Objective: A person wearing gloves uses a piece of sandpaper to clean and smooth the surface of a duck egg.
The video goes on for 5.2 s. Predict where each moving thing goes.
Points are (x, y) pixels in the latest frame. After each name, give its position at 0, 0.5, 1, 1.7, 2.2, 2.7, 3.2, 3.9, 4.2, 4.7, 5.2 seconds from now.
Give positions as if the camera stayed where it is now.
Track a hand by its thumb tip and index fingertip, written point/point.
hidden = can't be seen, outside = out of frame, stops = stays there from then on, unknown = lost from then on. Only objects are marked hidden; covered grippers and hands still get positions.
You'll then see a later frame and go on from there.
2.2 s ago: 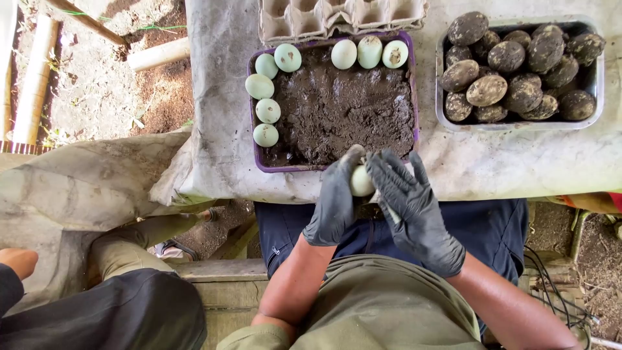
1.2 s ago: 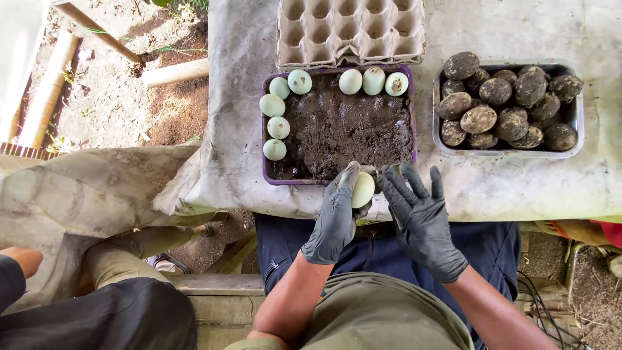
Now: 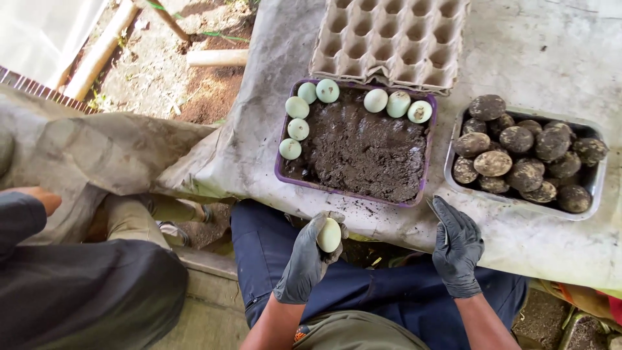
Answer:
pale green duck egg: (328, 235) (330, 233) (345, 244) (351, 236) (352, 244) (341, 233) (357, 237) (358, 235) (351, 227) (360, 230) (360, 228)
small piece of sandpaper: (434, 209) (434, 201) (432, 198) (370, 249) (366, 253) (355, 265) (371, 241) (371, 242) (355, 241) (372, 234) (371, 237)
left hand: (325, 215)/(341, 218) (338, 236)/(344, 226) (357, 226)/(368, 235) (346, 214)/(364, 221) (354, 233)/(359, 232) (345, 222)/(351, 225) (353, 224)/(359, 228) (366, 230)/(371, 227) (346, 221)/(348, 209) (355, 212)/(368, 213) (356, 207)/(361, 201)
right hand: (439, 222)/(433, 201) (442, 214)/(441, 197) (438, 214)/(435, 190) (373, 265)/(368, 242) (359, 259)/(363, 228) (349, 267)/(353, 235) (366, 247)/(371, 216) (366, 249)/(370, 216) (355, 255)/(357, 225) (366, 246)/(369, 215) (362, 247)/(366, 217)

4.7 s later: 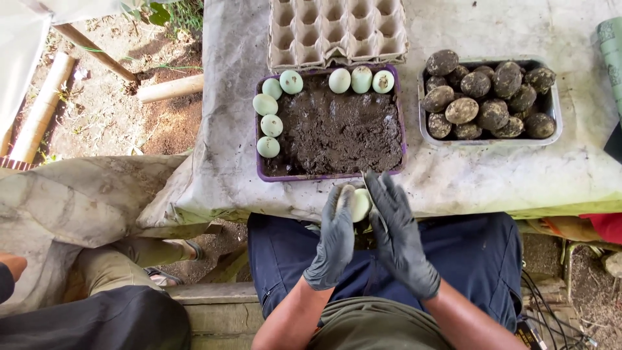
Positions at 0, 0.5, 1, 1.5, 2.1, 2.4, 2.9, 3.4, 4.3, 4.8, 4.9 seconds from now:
pale green duck egg: (359, 205) (358, 205) (354, 203) (349, 193) (362, 204) (348, 198) (362, 206) (353, 195) (358, 171) (378, 187) (368, 171)
small piece of sandpaper: (372, 200) (372, 204) (364, 199) (365, 201) (367, 192) (361, 208) (369, 197) (362, 201) (372, 183) (388, 171) (375, 169)
left hand: (349, 188)/(361, 187) (348, 183)/(351, 179) (344, 186)/(351, 180) (343, 176)/(349, 174) (348, 187)/(345, 176) (337, 169)/(341, 168) (351, 187)/(355, 180) (348, 178)/(347, 172) (348, 149)/(358, 148) (380, 158)/(387, 163) (368, 147)/(370, 147)
right hand: (370, 214)/(365, 181) (366, 217)/(362, 185) (367, 218)/(363, 183) (374, 223)/(367, 195) (370, 214)/(362, 186) (361, 236)/(355, 205) (370, 216)/(364, 184) (362, 231)/(355, 200) (369, 214)/(361, 184) (391, 189)/(381, 155) (379, 196)/(371, 163)

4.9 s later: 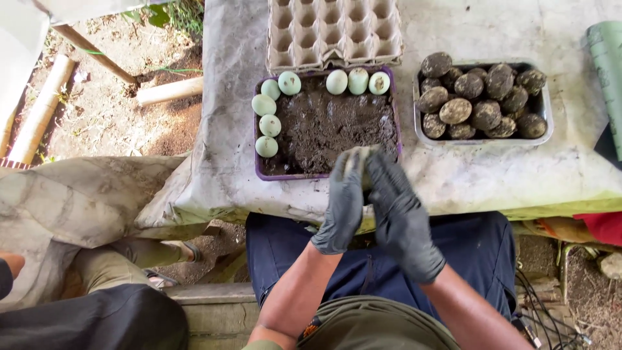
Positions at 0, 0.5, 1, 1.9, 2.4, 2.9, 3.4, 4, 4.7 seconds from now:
pale green duck egg: (362, 170) (369, 187) (356, 183) (353, 183) (361, 193) (361, 193) (352, 180) (354, 172) (381, 191)
small piece of sandpaper: (367, 167) (373, 166) (360, 180) (363, 184) (385, 173) (370, 196) (365, 193) (362, 206) (386, 169)
left hand: (361, 146)/(364, 148) (367, 162)/(368, 137) (345, 155)/(345, 133) (339, 157)/(344, 135) (348, 163)/(358, 137) (358, 166)/(366, 142) (340, 156)/(353, 138) (342, 150)/(350, 151) (381, 175)/(389, 172)
right hand: (371, 193)/(363, 162) (384, 185)/(371, 156) (367, 205)/(357, 169) (366, 208)/(357, 175) (391, 188)/(383, 162) (368, 199)/(360, 168) (366, 205)/(357, 175) (358, 217)/(349, 183) (380, 182)/(372, 150)

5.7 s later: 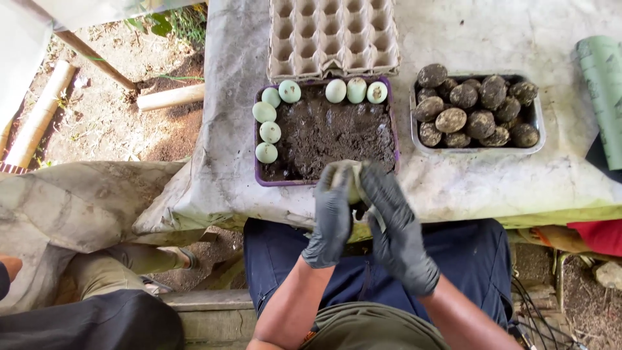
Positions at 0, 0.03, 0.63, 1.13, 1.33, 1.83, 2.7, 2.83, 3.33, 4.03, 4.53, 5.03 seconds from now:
pale green duck egg: (350, 183) (348, 179) (357, 188) (370, 191) (372, 190) (354, 189) (350, 177) (358, 184) (366, 188) (352, 184) (350, 176) (359, 179)
small piece of sandpaper: (366, 195) (364, 204) (383, 191) (383, 180) (380, 177) (361, 190) (377, 191) (368, 190) (381, 167) (364, 185) (373, 189) (370, 176)
left hand: (348, 160)/(351, 164) (339, 155)/(344, 158) (343, 157)/(355, 158) (364, 166)/(373, 152) (371, 175)/(377, 151) (345, 158)/(356, 141) (336, 153)/(358, 161) (351, 164)/(361, 172) (374, 179)/(375, 172) (348, 171)/(364, 170) (346, 150)/(345, 160) (349, 166)/(359, 162)
right hand: (366, 210)/(359, 178) (360, 217)/(354, 187) (397, 191)/(393, 163) (388, 194)/(382, 162) (386, 204)/(380, 172) (367, 223)/(361, 188) (378, 219)/(374, 185) (370, 212)/(367, 176) (377, 186)/(373, 152) (369, 211)/(366, 175) (376, 212)/(373, 178) (371, 194)/(370, 161)

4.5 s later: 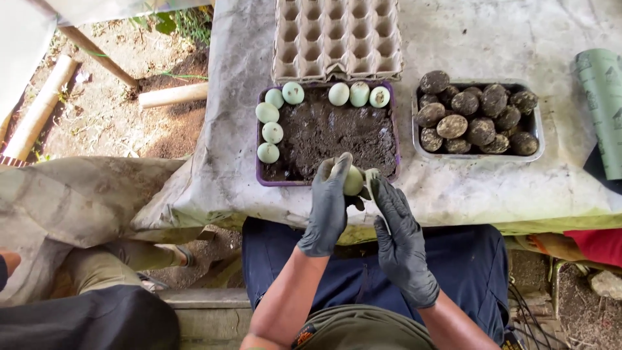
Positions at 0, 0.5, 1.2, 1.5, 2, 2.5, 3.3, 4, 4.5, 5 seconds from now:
pale green duck egg: (351, 181) (359, 183) (365, 186) (360, 181) (357, 187) (366, 193) (355, 187) (355, 187) (356, 183) (373, 195)
small piece of sandpaper: (373, 193) (371, 181) (377, 178) (373, 177) (368, 192) (375, 170) (369, 187) (364, 184) (373, 192) (385, 170)
left hand: (348, 155)/(346, 165) (350, 171)/(360, 167) (369, 178)/(366, 169) (354, 170)/(366, 164) (353, 168)/(369, 173) (357, 175)/(365, 173) (336, 163)/(346, 165) (343, 167)/(358, 167) (345, 157)/(352, 161) (383, 174)/(380, 177)
right hand: (377, 217)/(374, 183) (372, 199)/(371, 166) (377, 210)/(377, 189) (377, 204)/(368, 170) (371, 222)/(367, 189) (381, 198)/(375, 166) (372, 214)/(366, 184) (371, 216)/(361, 184) (369, 216)/(366, 186) (391, 188)/(390, 157)

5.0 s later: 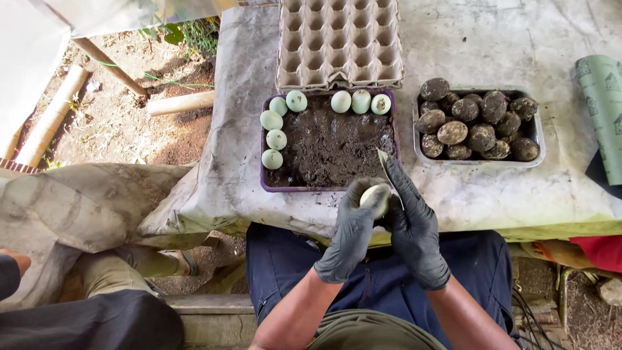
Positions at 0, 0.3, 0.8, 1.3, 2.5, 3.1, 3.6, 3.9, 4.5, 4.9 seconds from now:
pale green duck egg: (375, 200) (357, 189) (353, 187) (347, 186) (352, 186) (351, 186) (359, 195) (355, 190) (358, 197) (368, 206)
small piece of sandpaper: (388, 175) (365, 191) (363, 190) (385, 185) (361, 190) (367, 188) (368, 189) (365, 191) (373, 188) (370, 183)
left hand: (386, 180)/(382, 182) (351, 172)/(359, 177) (339, 169)/(363, 167) (331, 166)/(352, 167) (341, 165)/(346, 171) (353, 178)/(350, 167) (356, 175)/(360, 179) (349, 169)/(352, 175) (350, 174)/(350, 151) (360, 181)/(361, 156)
right hand: (393, 193)/(392, 163) (370, 223)/(364, 195) (366, 221)/(360, 192) (396, 213)/(395, 185) (367, 222)/(362, 191) (372, 218)/(372, 185) (374, 217)/(373, 183) (371, 223)/(364, 195) (380, 219)/(374, 190) (382, 210)/(375, 180)

